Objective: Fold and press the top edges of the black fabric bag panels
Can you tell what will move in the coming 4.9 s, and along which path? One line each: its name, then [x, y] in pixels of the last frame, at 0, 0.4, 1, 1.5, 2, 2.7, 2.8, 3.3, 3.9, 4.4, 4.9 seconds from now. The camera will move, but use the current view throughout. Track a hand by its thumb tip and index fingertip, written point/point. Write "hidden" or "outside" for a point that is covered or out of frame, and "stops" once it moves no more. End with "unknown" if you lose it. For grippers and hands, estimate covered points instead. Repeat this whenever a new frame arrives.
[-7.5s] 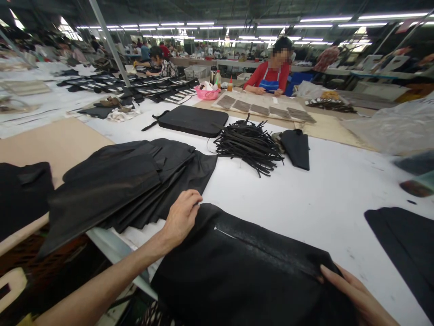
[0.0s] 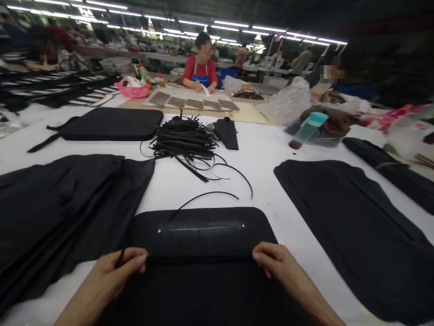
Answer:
flat black fabric strip: [200, 259] [208, 242] [205, 234] stops
flat black fabric strip: [122, 256] [135, 239] [146, 229] [146, 228] [145, 228] [145, 228] [145, 228] [144, 229] [145, 229] [147, 228] [152, 230]
left hand: [147, 253]/[141, 266] [153, 241]/[149, 249] [149, 238]/[150, 243] [151, 237]/[149, 242] [150, 237]/[149, 242] [150, 237]/[148, 242] [150, 236]/[149, 241] [154, 235]/[149, 242] [156, 234]/[149, 243] [155, 235]/[148, 241] [149, 237]/[148, 237]
right hand: [255, 254]/[255, 262] [250, 239]/[254, 249] [246, 228]/[250, 239] [244, 227]/[252, 239] [247, 233]/[253, 243] [245, 230]/[251, 242] [245, 230]/[250, 241] [245, 228]/[251, 240] stops

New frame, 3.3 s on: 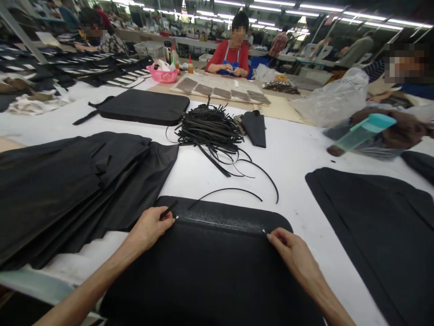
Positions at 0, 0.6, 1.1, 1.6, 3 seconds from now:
flat black fabric strip: [167, 211] [167, 211] [170, 210] [174, 214] [118, 242]
left hand: [176, 219]/[170, 224] [178, 219]/[170, 225] [176, 219]/[170, 223] [171, 220]/[169, 219] [146, 243]/[178, 231]
right hand: [270, 234]/[275, 247] [273, 234]/[276, 246] [270, 234]/[276, 246] [271, 236]/[275, 243] [277, 256]/[262, 237]

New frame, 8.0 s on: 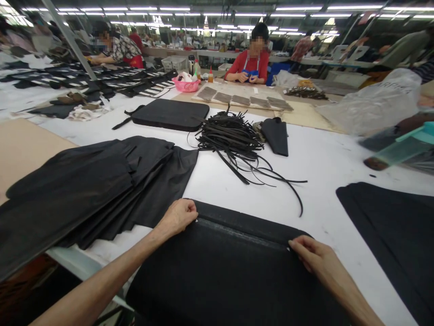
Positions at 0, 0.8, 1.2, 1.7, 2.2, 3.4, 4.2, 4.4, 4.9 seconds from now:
flat black fabric strip: [243, 229] [242, 230] [239, 229] [240, 229] [248, 231] [232, 225] [241, 227] stops
left hand: [195, 214]/[194, 218] [193, 215]/[195, 219] [195, 214]/[193, 217] [195, 225]/[205, 224] [195, 230]/[217, 221] [198, 233]/[216, 222] [215, 246]/[240, 227] [219, 239]/[240, 227] [177, 222]/[190, 214]
right hand: [288, 241]/[295, 253] [287, 240]/[294, 255] [289, 240]/[295, 253] [290, 240]/[295, 252] [292, 241]/[294, 252] [253, 246]/[242, 231] [260, 249]/[247, 230] [269, 253]/[255, 233] [311, 262]/[296, 255]

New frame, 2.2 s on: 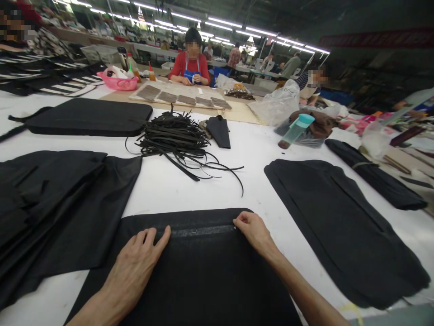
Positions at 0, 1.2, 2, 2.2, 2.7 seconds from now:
flat black fabric strip: [202, 225] [186, 225] [195, 224] stops
left hand: [140, 249]/[168, 228] [145, 250]/[167, 229] [168, 255]/[191, 225] [170, 246]/[191, 225] [114, 248]/[134, 232]
right hand: [236, 220]/[239, 228] [205, 237]/[193, 228] [211, 237]/[198, 225] [219, 238]/[206, 225] [249, 231]/[240, 229]

